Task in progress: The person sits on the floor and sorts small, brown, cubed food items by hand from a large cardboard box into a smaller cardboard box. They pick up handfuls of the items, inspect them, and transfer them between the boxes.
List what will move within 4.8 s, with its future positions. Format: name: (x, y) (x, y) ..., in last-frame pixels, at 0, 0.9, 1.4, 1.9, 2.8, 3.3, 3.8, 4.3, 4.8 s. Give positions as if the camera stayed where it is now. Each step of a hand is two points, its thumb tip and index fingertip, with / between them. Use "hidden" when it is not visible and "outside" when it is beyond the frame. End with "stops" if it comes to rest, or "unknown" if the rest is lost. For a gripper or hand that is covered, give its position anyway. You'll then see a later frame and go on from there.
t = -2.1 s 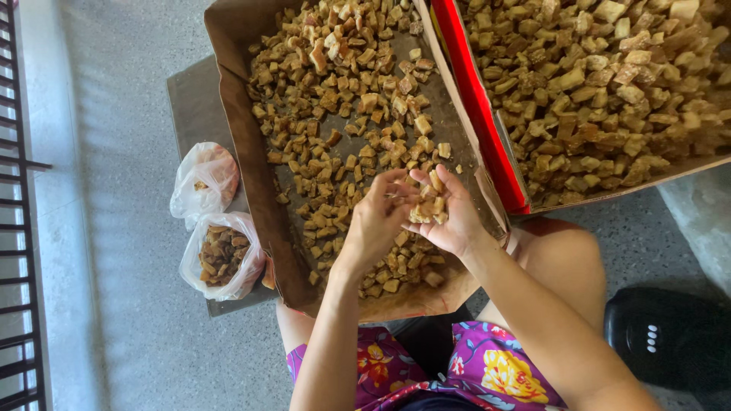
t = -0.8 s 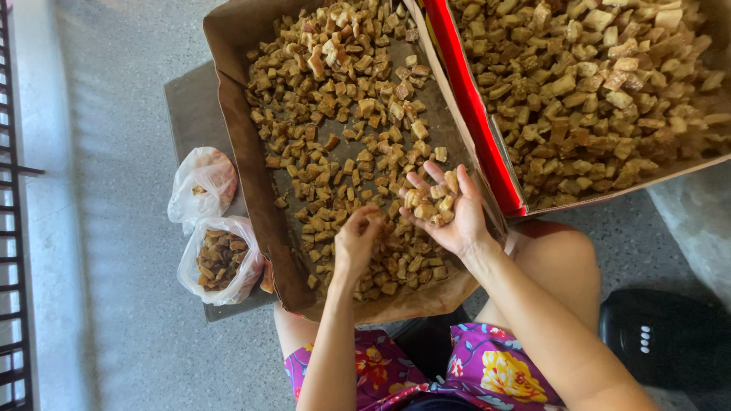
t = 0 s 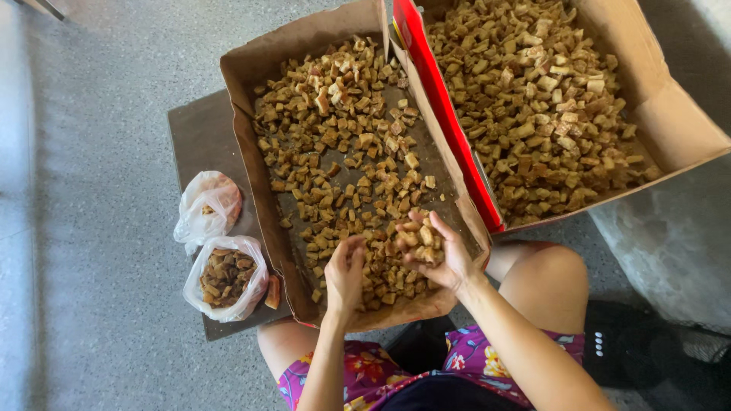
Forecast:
handful of brown food cubes: hidden hidden hidden (404, 237) (408, 247) (405, 250) (390, 251) (400, 248) (402, 245)
left hand: (358, 252)/(361, 240) (349, 252)/(347, 238) (367, 252)/(352, 233) (333, 260)/(329, 244) (381, 264)/(375, 240) (359, 255)/(362, 239) (369, 244)/(365, 223) (381, 299)/(378, 271) (377, 244)/(379, 236)
right hand: (434, 214)/(413, 216) (536, 84)/(537, 85) (390, 268)/(383, 243) (408, 233)/(400, 236) (421, 217)/(401, 221) (416, 227)/(403, 225) (407, 223)/(384, 230) (417, 221)/(395, 221) (423, 213)/(391, 218)

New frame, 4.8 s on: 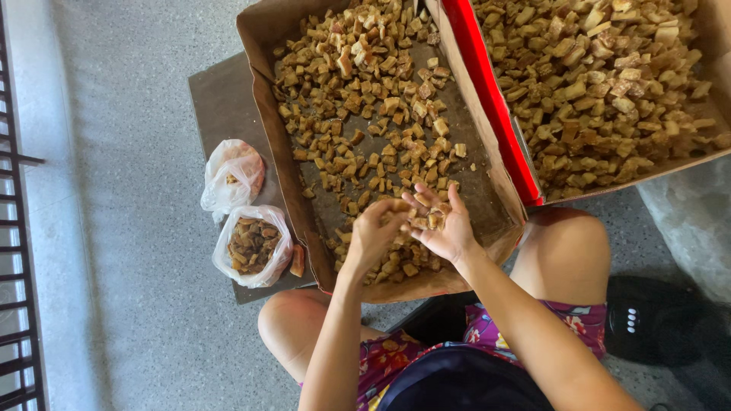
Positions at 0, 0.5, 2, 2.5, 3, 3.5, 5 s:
handful of brown food cubes: (429, 216) (423, 218) (430, 205) (431, 213) (429, 212) (544, 88) hidden
left hand: (403, 216)/(404, 206) (405, 200)/(410, 179) (375, 208)/(372, 192) (424, 192)/(424, 182) (368, 204)/(368, 195) (374, 218)/(374, 209) (320, 62)/(306, 64)
right hand: (453, 182)/(418, 187) (442, 184)/(412, 195) (460, 179)/(429, 181) (455, 181)/(423, 186) (446, 184)/(425, 185) (578, 51)/(565, 61) (360, 43)/(368, 38)

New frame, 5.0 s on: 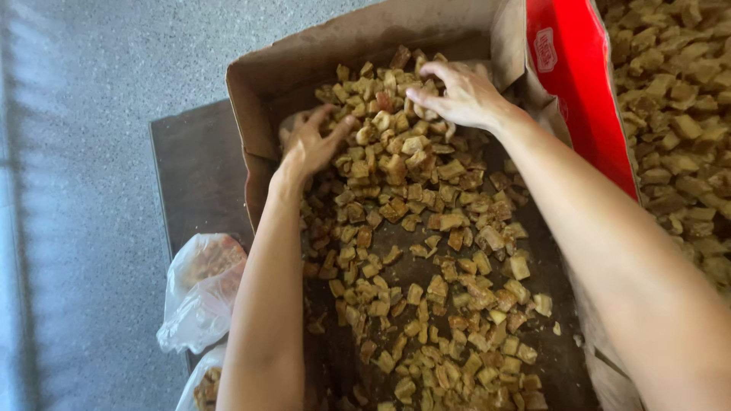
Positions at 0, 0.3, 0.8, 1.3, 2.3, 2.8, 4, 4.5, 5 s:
pile of brown food cubes: (411, 217) (423, 273) (438, 252) (436, 277) (435, 295) (446, 319) (447, 333) (437, 354) (428, 349)
left hand: (352, 119)/(331, 107) (395, 234)/(380, 205) (353, 68)/(343, 54) (403, 173)/(391, 153) (317, 175)/(305, 146) (362, 284)/(349, 264) (403, 198)/(396, 168) (443, 372)/(420, 304) (357, 316)/(335, 286)
right hand: (413, 98)/(423, 83) (422, 238)/(418, 199) (406, 54)/(413, 33) (406, 168)/(411, 156) (479, 104)/(468, 76) (512, 268)/(486, 247) (461, 234)/(463, 204) (456, 362)/(453, 300) (470, 319)/(480, 270)

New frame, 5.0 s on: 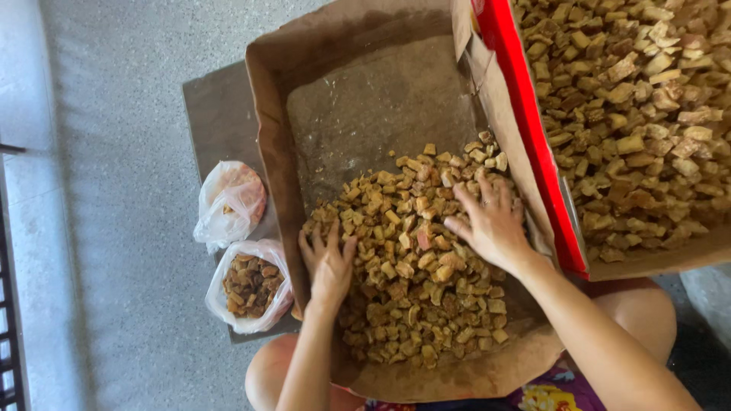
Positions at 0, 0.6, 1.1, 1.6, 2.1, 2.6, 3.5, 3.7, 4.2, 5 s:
pile of brown food cubes: (413, 251) (413, 252) (415, 241) (409, 223) stops
left hand: (356, 236)/(338, 216) (366, 257)/(348, 232) (365, 217)/(345, 194) (388, 277)/(390, 258) (386, 242)/(389, 228) (395, 228)/(400, 221) (401, 232)/(402, 228) (397, 229)/(404, 227) (410, 258)/(397, 225) (243, 286)/(238, 273)
right hand: (444, 225)/(450, 188) (465, 248)/(478, 216) (459, 222)/(473, 193) (450, 235)/(456, 212) (435, 256)/(438, 236) stops

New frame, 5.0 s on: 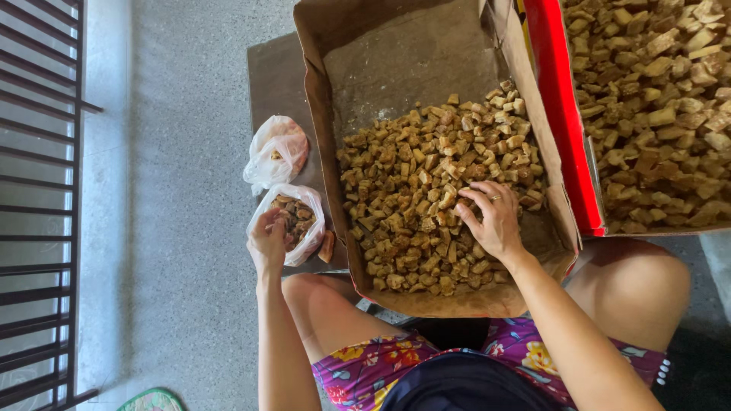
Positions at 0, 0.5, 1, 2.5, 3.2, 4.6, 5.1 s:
left hand: (280, 218)/(277, 208) (368, 195)/(371, 183) (382, 181)/(385, 180) (306, 221)/(316, 215) (306, 191)/(304, 178) (355, 197)/(349, 184) (371, 190)/(375, 187)

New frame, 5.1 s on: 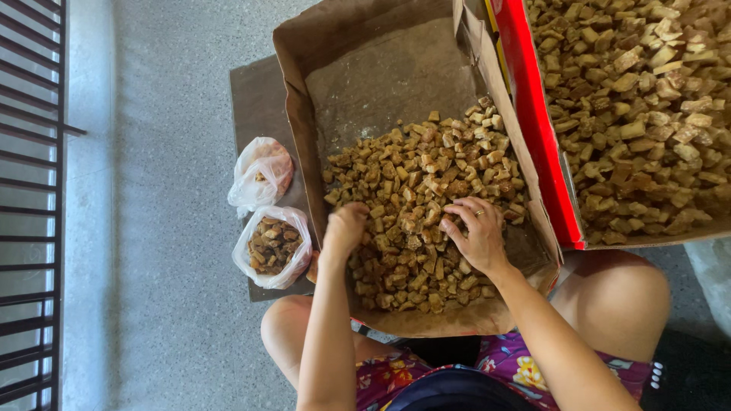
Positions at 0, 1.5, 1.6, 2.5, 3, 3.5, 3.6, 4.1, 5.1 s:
handful of brown food cubes: hidden hidden hidden (470, 218) (458, 230) (436, 242) (444, 241) (462, 228) (441, 246)
left hand: (359, 209)/(363, 205) (354, 232)/(360, 216) (349, 227)/(349, 209) (409, 216)/(401, 202) (408, 227)/(410, 216) (412, 230)/(419, 224) (414, 230)/(421, 222) (370, 257)/(365, 246) (407, 231)/(418, 227)
right hand: (444, 224)/(448, 211) (438, 223)/(435, 213) (445, 218)/(443, 208) (497, 196)/(470, 200) (457, 215)/(444, 214) (437, 230)/(425, 228) (449, 223)/(431, 221) (468, 205)/(454, 209) (442, 233)/(428, 228)

